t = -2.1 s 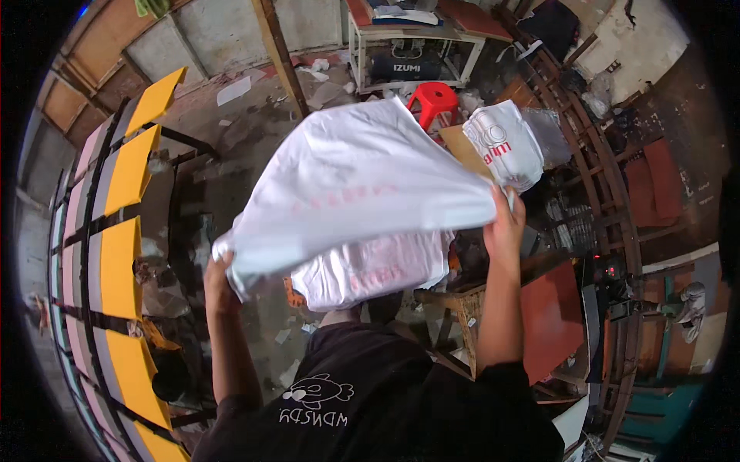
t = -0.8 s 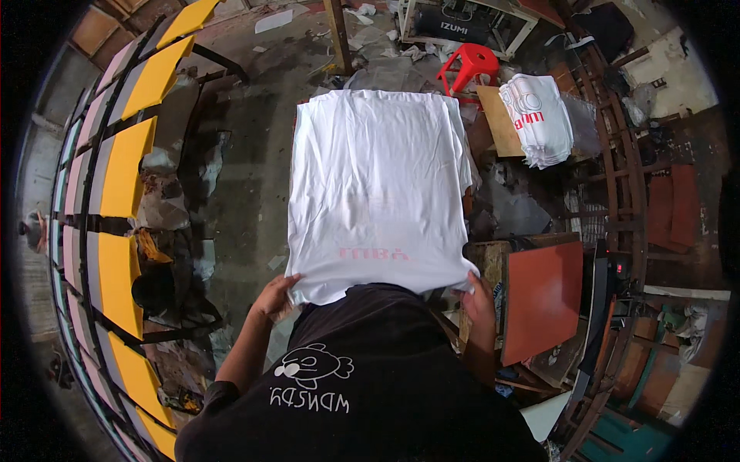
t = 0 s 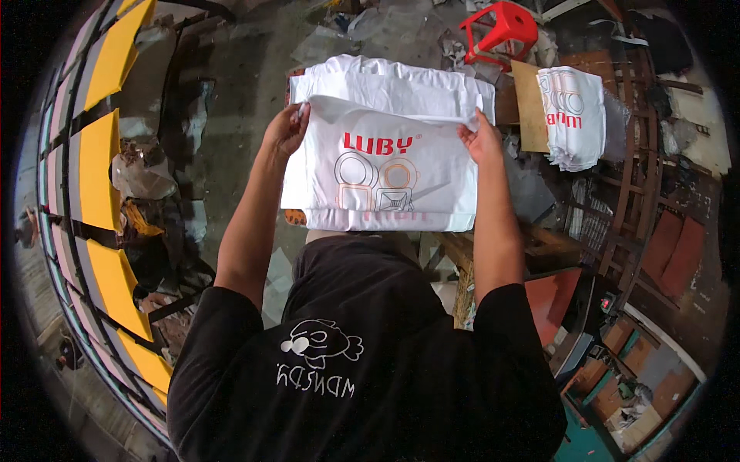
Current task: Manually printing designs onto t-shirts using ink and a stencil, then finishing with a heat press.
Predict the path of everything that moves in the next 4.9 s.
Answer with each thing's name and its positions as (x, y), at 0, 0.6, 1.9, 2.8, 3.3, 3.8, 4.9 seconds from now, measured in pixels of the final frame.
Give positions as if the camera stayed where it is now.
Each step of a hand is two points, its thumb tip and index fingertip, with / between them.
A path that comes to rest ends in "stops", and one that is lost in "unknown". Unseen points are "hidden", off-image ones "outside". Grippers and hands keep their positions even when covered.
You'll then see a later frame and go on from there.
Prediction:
white T-shirt with red LUBY print: (382, 156) (382, 151) (383, 145) (382, 142) (391, 128) outside (493, 307)
left hand: (293, 105)/(298, 108) (283, 90)/(294, 92) (294, 194)/(281, 196) (287, 188)/(280, 190) (266, 142)/(264, 152) outside/(210, 9) (295, 43)/(345, 38)
right hand: (475, 112)/(470, 117) (491, 102)/(482, 103) (473, 205)/(477, 210) (472, 196)/(470, 200) (495, 169)/(489, 172) (594, 64)/(591, 70) (534, 394)/(537, 380)

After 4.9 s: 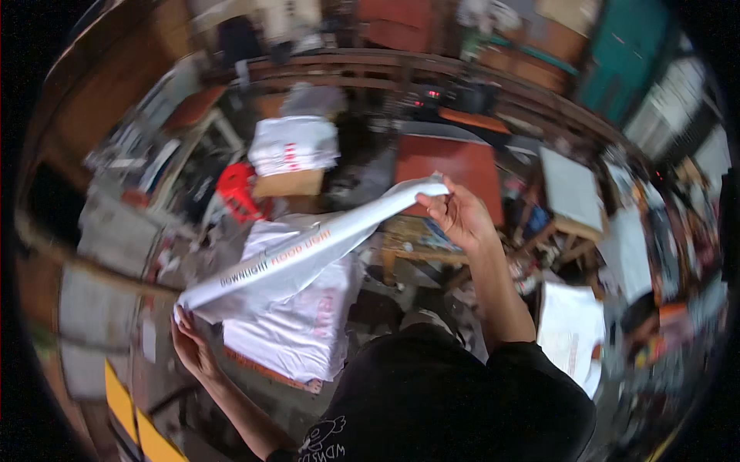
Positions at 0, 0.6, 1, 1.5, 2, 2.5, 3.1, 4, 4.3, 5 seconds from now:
white T-shirt with red LUBY print: (303, 256) (447, 325) (459, 328) (505, 309) (495, 314) (524, 261) (508, 212) (486, 199) (479, 200) (450, 208)
left hand: (174, 324)/(177, 305) (342, 280)/(355, 283) (407, 254)/(410, 256) (473, 232)/(477, 245) (491, 244)/(490, 253) (523, 191)/(527, 201) (509, 156)/(510, 164) (449, 133)/(454, 134) (437, 136)/(441, 140) (393, 136)/(396, 137)
right hand: (453, 179)/(437, 181) (504, 392)/(491, 392) (514, 389)/(507, 388) (530, 400)/(525, 393) (499, 407)/(496, 399) (518, 345)/(513, 336) (520, 248)/(511, 240) (487, 232)/(476, 226) (465, 238)/(454, 239) (420, 244)/(407, 241)

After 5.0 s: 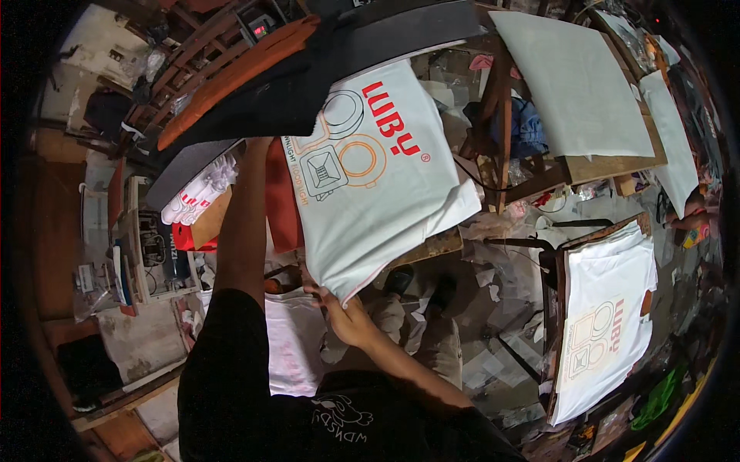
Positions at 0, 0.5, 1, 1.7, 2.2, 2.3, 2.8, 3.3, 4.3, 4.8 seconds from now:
white T-shirt with red LUBY print: (370, 173) (362, 184) (365, 181) (349, 174) (347, 184) (347, 185) (344, 182) (336, 189) (341, 171) (341, 171)
left hand: (255, 114)/(259, 113) (241, 122)/(246, 118) (239, 136)/(244, 129) (299, 264)/(300, 258) (313, 258)/(315, 263) (313, 263)/(316, 266) (314, 263)/(320, 260) (306, 265)/(312, 262) (334, 290)/(337, 286) unknown
right hand: (326, 289)/(313, 285) (299, 297)/(293, 299) (308, 286)/(298, 289) (478, 203)/(468, 212) (483, 182)/(483, 189) (485, 186)/(487, 193) (457, 190)/(450, 193) (451, 209)/(450, 216) (469, 232)/(464, 242) (546, 148)/(564, 110)

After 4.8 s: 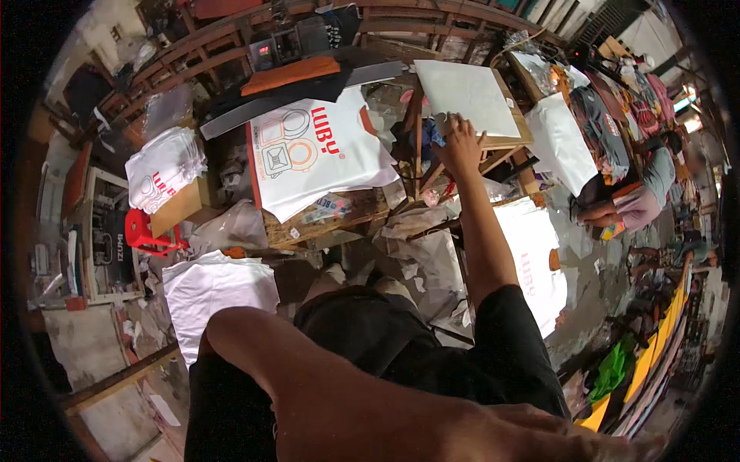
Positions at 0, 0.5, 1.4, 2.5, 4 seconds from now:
translucent white cover sheet: (465, 98) (439, 112) (338, 166) (303, 163) (301, 163)
left hand: outside/(591, 333) (321, 259)/(320, 251) (306, 185)/(301, 177) (261, 166)/(244, 148) outside
right hand: (440, 140)/(451, 117) (418, 157)/(417, 137) (338, 211)/(341, 190) (340, 151)/(344, 152) (395, 277)/(400, 273)

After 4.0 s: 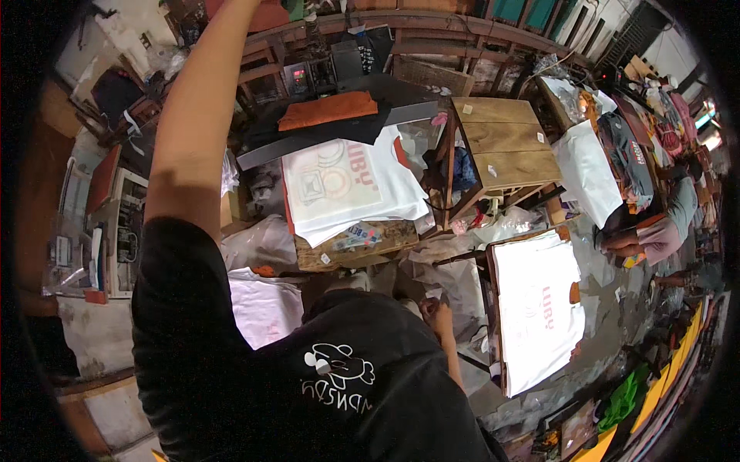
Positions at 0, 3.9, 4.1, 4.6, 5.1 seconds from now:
translucent white cover sheet: (338, 185) (335, 185) (339, 184) (359, 198) (365, 249)
left hand: outside (285, 193)/(295, 203) (337, 251)/(332, 240) (320, 235)/(299, 197) (313, 260)/(315, 251)
right hand: (421, 304)/(426, 300) (374, 192)/(380, 186) (382, 185)/(381, 190) (407, 244)/(402, 235) (425, 250)/(427, 249)

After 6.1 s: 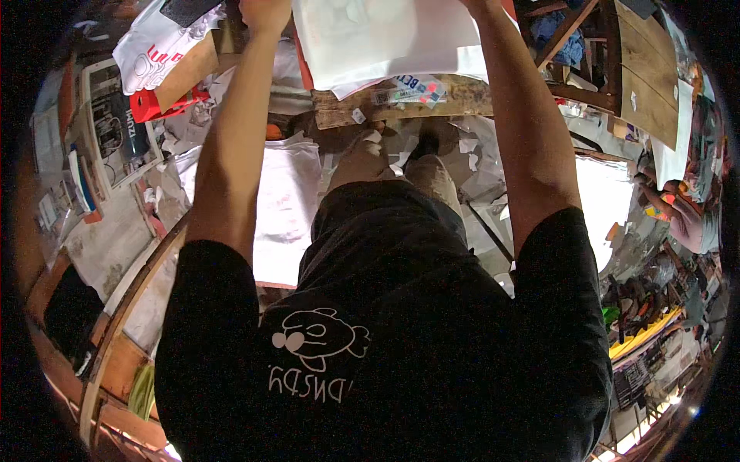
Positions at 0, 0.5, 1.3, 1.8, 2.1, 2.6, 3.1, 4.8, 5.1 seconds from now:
translucent white cover sheet: (382, 32) (375, 23) (383, 21) (380, 65) (399, 201) (362, 74) (377, 32) hidden hidden
black heat press lid with handle: (191, 9) (191, 9) (191, 9) (191, 9) (191, 9) (191, 9) (191, 9) hidden outside
left hand: outside (321, 81)/(304, 63) (317, 79)/(311, 50) (297, 128)/(297, 119) (258, 171)/(251, 159) (274, 21)/(270, 20) outside outside outside
right hand: outside (456, 27)/(475, 24) (464, 68)/(477, 66) (484, 114)/(471, 97) (545, 247)/(540, 204) (441, 52)/(437, 55) outside unknown

